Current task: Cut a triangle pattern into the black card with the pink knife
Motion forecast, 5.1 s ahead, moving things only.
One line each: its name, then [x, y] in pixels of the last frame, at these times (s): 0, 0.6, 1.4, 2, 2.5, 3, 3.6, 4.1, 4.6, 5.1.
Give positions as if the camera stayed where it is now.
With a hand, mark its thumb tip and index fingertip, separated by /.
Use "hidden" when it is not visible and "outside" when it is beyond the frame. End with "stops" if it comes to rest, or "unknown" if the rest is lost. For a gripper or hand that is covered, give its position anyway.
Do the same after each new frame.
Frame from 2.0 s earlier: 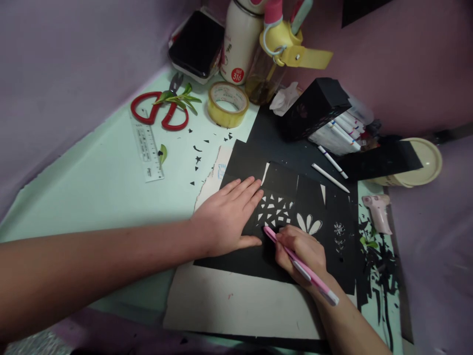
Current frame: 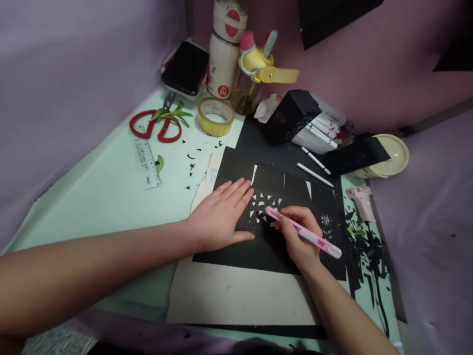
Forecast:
pink craft knife: [303, 232] [286, 220] [274, 204] [328, 241] [306, 231] [293, 237] [293, 235] [296, 236] [297, 236] [293, 237]
left hand: [256, 236]/[252, 191] [271, 238]/[267, 225] [270, 220]/[254, 231] [259, 226]/[257, 209] [252, 244]/[251, 198] stops
right hand: [282, 217]/[280, 215] [258, 245]/[297, 195] [255, 251]/[278, 204] [314, 224]/[303, 230] [278, 223]/[281, 225] [267, 229]/[270, 231] [265, 226]/[268, 230] [267, 227]/[273, 233] [269, 226]/[273, 231] [266, 227]/[268, 232]

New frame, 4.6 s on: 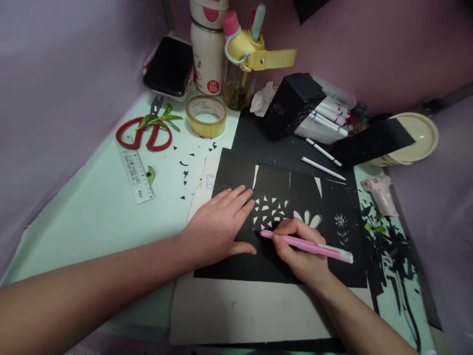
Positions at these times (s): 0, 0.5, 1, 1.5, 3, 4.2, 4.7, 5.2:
pink craft knife: [306, 246] [301, 246] [304, 246] [307, 247] [303, 247] [301, 255] stops
left hand: [257, 252]/[253, 204] [255, 253]/[252, 203] [254, 252]/[252, 203] [256, 253]/[252, 202] [255, 252]/[252, 203] [255, 252]/[252, 203] [254, 251]/[254, 205] [252, 229]/[252, 230]
right hand: [274, 234]/[279, 240] [270, 235]/[272, 241] [271, 236]/[277, 242] [274, 235]/[280, 242] [271, 235]/[276, 243] [271, 243]/[272, 244] stops

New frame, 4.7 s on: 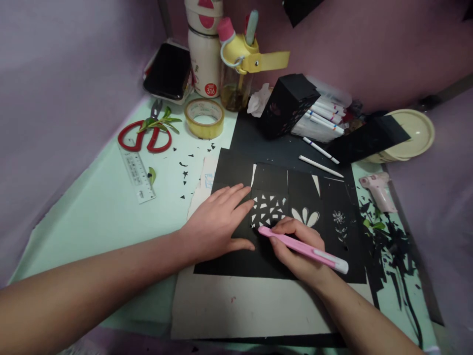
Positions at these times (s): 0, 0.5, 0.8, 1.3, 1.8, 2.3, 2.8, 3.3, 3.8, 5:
pink craft knife: [303, 248] [300, 247] [297, 248] [296, 248] [301, 249] [287, 236] [269, 234] [276, 239] [409, 220] [387, 242]
left hand: [253, 248]/[252, 203] [250, 226]/[250, 227] [251, 227]/[248, 227] [250, 226]/[246, 227] [251, 220]/[248, 224] [248, 215]/[246, 217] [246, 214]/[246, 217] [256, 229]/[254, 229] [254, 240]/[259, 229] [251, 242]/[255, 208]
right hand: [273, 237]/[276, 238] [270, 237]/[273, 241] [267, 238]/[271, 242] [266, 240]/[271, 243] [271, 237]/[274, 241] [268, 228]/[264, 219] [257, 229]/[251, 227] [258, 232]/[260, 229] [398, 202]/[403, 196] [331, 220]/[330, 224]

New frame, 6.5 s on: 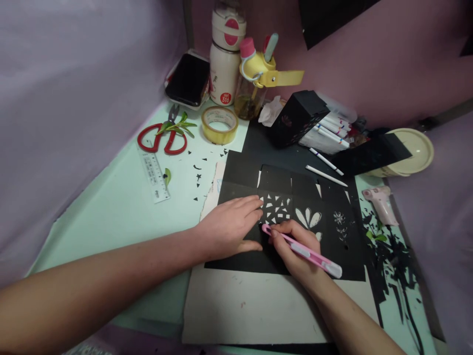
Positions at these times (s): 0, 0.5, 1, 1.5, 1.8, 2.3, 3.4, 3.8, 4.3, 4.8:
pink craft knife: [302, 249] [303, 253] [320, 245] [311, 246] [309, 245] [309, 244] [312, 238] stops
right hand: [273, 232]/[272, 237] [275, 235]/[274, 239] [285, 231]/[283, 231] [278, 237]/[279, 238] [278, 236]/[279, 238] stops

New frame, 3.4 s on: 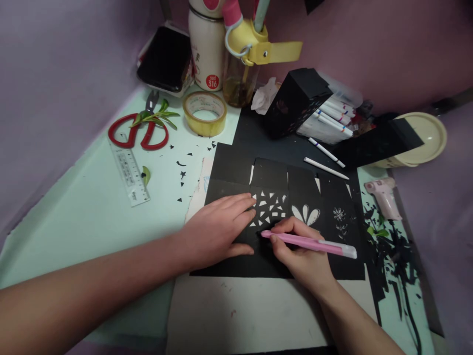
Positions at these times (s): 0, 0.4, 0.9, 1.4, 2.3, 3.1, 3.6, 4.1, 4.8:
pink craft knife: [308, 243] [309, 245] [305, 246] [308, 244] [305, 246] [308, 243] [317, 249] [304, 261] [299, 272]
right hand: [272, 235]/[274, 240] [274, 235]/[276, 240] [269, 237]/[269, 241] [272, 235]/[273, 241] [269, 236]/[269, 241] [273, 233]/[278, 242] [279, 236]/[280, 234] [273, 239]/[272, 247] [267, 242]/[267, 251]

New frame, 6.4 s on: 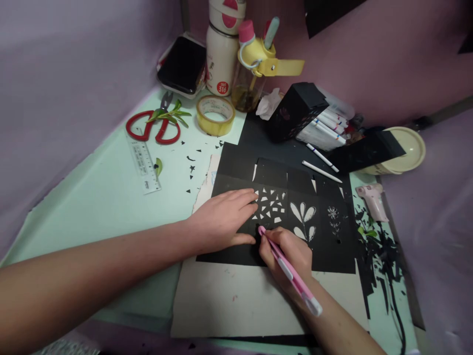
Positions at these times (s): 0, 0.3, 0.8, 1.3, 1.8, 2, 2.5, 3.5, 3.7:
pink craft knife: [290, 270] [285, 278] [287, 279] [287, 282] [286, 274] [290, 279] [315, 239] [313, 283] [308, 280]
black card with cut-out patterns: [278, 209] [278, 209] [278, 209] [278, 209] [278, 209] [278, 209] [278, 209] [277, 218] [277, 221]
left hand: [252, 241]/[256, 209] [253, 241]/[255, 208] [253, 241]/[255, 208] [254, 241]/[257, 208] [252, 240]/[256, 208] [253, 241]/[257, 208] [254, 242]/[257, 208] [255, 243]/[260, 216] [255, 247]/[264, 226]
right hand: [264, 236]/[262, 241] [264, 239]/[263, 251] [263, 239]/[262, 250] [264, 240]/[263, 254] [265, 237]/[261, 246] [265, 241]/[264, 256] [284, 226]/[281, 224] [280, 246]/[282, 252] [277, 248]/[278, 252]

